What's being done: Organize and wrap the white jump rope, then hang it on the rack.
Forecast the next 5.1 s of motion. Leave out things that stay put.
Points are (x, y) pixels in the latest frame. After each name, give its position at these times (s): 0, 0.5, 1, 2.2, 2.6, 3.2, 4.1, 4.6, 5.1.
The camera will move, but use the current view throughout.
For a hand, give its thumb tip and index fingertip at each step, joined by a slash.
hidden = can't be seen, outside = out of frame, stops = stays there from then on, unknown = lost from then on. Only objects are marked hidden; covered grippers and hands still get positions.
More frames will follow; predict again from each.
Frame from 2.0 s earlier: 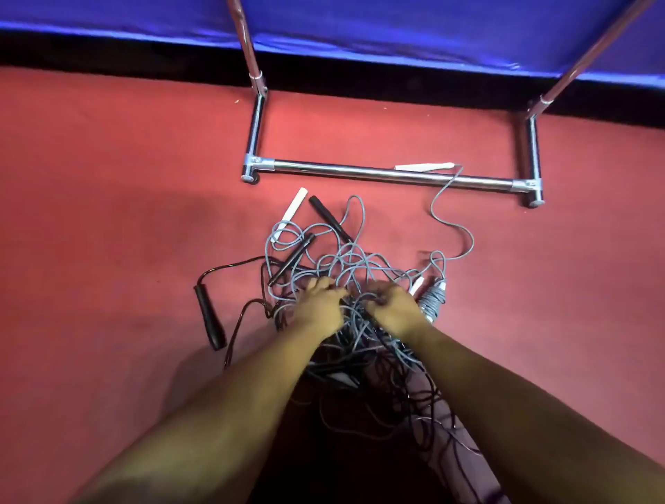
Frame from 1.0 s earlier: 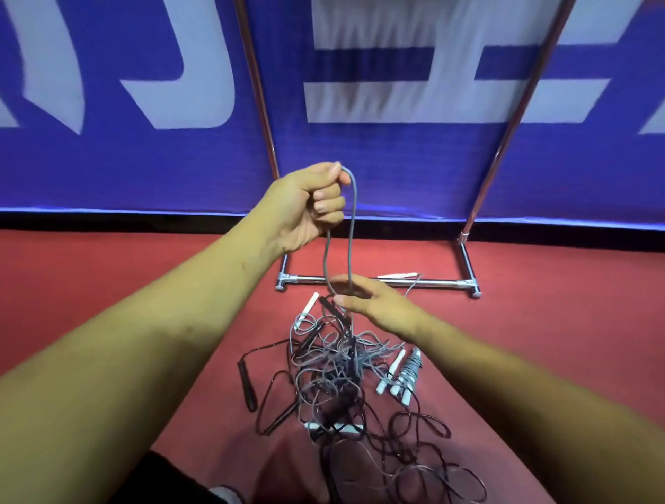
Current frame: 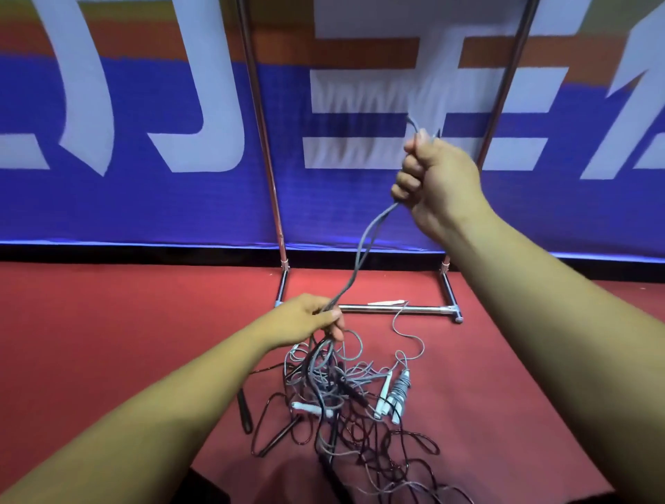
white-handled jump rope with grey cord: (353, 275) (334, 321) (338, 278) (340, 300) (350, 276) (347, 283) (350, 280) (385, 243) (380, 265)
left hand: (337, 311)/(341, 327) (336, 300)/(336, 317) (324, 342)/(321, 351) (339, 302)/(328, 315) (332, 311)/(324, 311) (344, 302)/(326, 322) (333, 230)/(340, 238) (358, 357)/(368, 356) (332, 238)/(341, 241)
right hand: (420, 134)/(410, 149) (357, 267)/(372, 284) (372, 224)/(375, 236) (353, 266)/(364, 289) (434, 230)/(437, 246) (375, 266)/(374, 274) (353, 269)/(348, 284) (393, 213)/(402, 218) (399, 252)/(400, 257)

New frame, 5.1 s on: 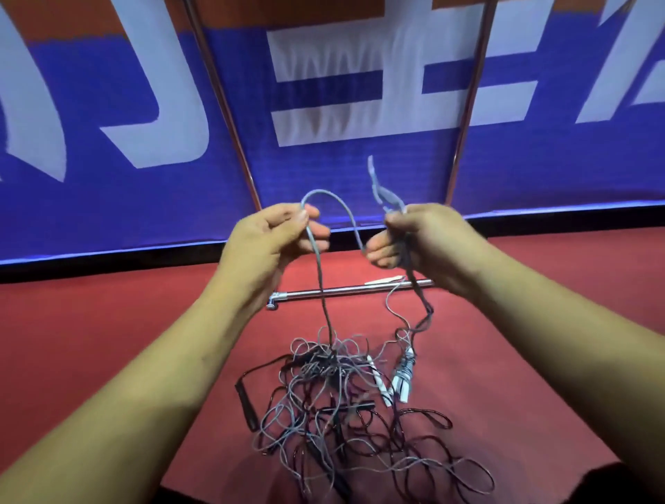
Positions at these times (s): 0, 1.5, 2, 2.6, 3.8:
white-handled jump rope with grey cord: (364, 239) (329, 271) (358, 238) (397, 249) (366, 274)
left hand: (304, 214)/(314, 217) (301, 216)/(309, 229) (341, 287)/(353, 284) (364, 321)/(367, 270) (357, 292)/(357, 275)
right hand: (384, 222)/(385, 227) (341, 269)/(332, 272) (360, 227)/(375, 220) (408, 208)/(420, 204) (387, 249)/(381, 248)

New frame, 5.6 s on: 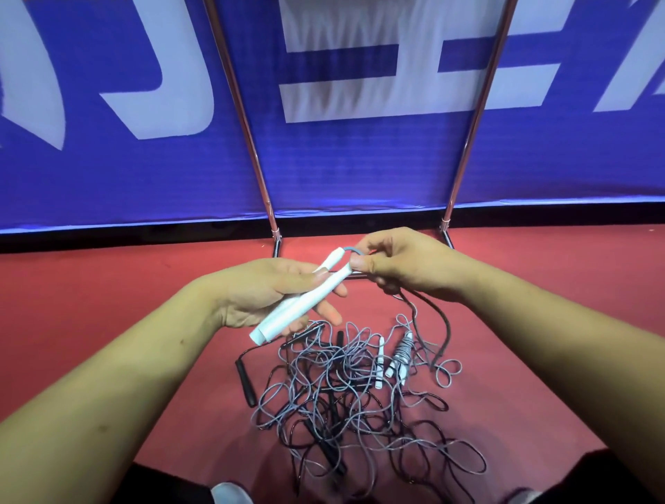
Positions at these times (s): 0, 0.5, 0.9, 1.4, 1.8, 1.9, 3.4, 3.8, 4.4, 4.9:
white-handled jump rope with grey cord: (317, 288) (334, 283) (346, 251) (275, 207) (257, 211) (257, 211) (369, 281) (398, 283) (304, 217) (301, 232)
right hand: (347, 264)/(353, 271) (369, 260)/(397, 249) (384, 203)/(393, 236) (347, 246)/(343, 262) (305, 278)/(306, 303) (303, 282)/(304, 306) (396, 251)/(406, 253) (388, 246)/(391, 249) (345, 286)/(339, 298) (334, 282)/(337, 298)

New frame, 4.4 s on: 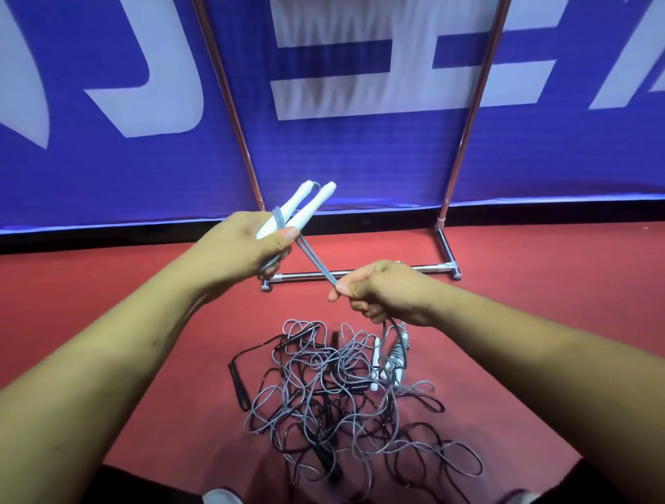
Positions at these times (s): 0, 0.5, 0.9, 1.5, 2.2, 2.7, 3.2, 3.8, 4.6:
white-handled jump rope with grey cord: (293, 218) (290, 234) (307, 266) (370, 287) (319, 238) (329, 314) (371, 328) (316, 236) (343, 306)
left hand: (299, 229)/(285, 252) (299, 249)/(270, 250) (308, 289)/(282, 269) (367, 328)/(337, 296) (331, 259)/(313, 231) (331, 334)/(332, 314) (380, 352)/(337, 336) (325, 258)/(304, 238) (342, 334)/(325, 313)
right hand: (337, 289)/(331, 302) (325, 286)/(328, 303) (332, 288)/(355, 299) (354, 272)/(362, 273) (341, 287)/(334, 294) (334, 308)/(341, 293) (352, 299)/(358, 290) (365, 275)/(362, 289) (339, 280)/(348, 268)

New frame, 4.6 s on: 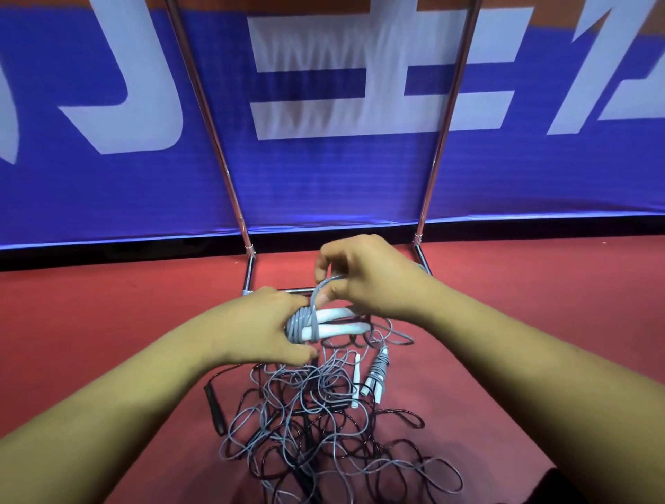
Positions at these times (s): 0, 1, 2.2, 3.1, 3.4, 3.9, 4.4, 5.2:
white-handled jump rope with grey cord: (317, 323) (271, 246) (336, 285) (273, 247) (251, 247) (225, 247) (264, 281) (340, 311)
left hand: (316, 352)/(299, 331) (281, 265)/(254, 252) (344, 304)/(348, 255) (292, 246)/(278, 246) (269, 246)/(250, 245) (234, 263)/(213, 252) (261, 299)/(254, 287) (350, 334)/(355, 289)
right hand: (313, 297)/(321, 285) (302, 299)/(300, 313) (360, 245)/(366, 260) (304, 326)/(285, 293) (289, 294)/(284, 309) (306, 290)/(300, 301) (322, 282)/(324, 290) (363, 261)/(370, 277)

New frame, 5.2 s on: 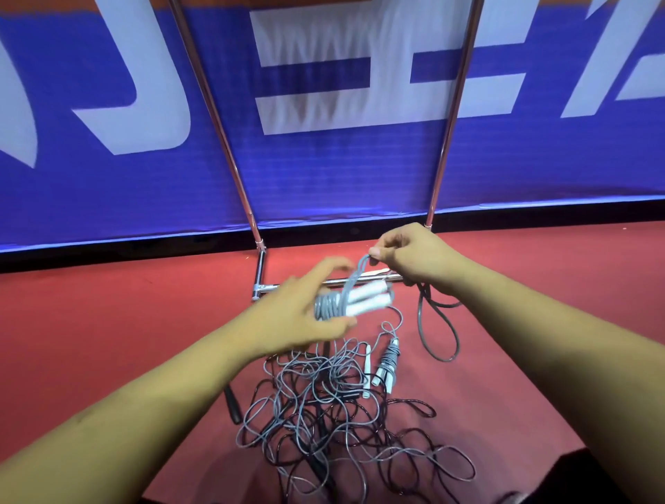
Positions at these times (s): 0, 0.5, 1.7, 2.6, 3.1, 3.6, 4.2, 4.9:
white-handled jump rope with grey cord: (346, 301) (227, 229) (232, 274) (271, 247) (246, 253) (329, 319) (231, 234) (256, 275)
left hand: (356, 324)/(360, 279) (247, 238)/(229, 231) (224, 287)/(220, 271) (292, 232)/(290, 210) (254, 265)/(246, 252) (348, 336)/(312, 327) (237, 197)/(236, 204) (280, 246)/(286, 257)
right hand: (369, 251)/(375, 267) (327, 296)/(339, 297) (308, 306)/(333, 316) (373, 276)/(380, 287) (320, 306)/(313, 311) (327, 251)/(328, 270) (355, 321)/(361, 323) (288, 285)/(281, 286)

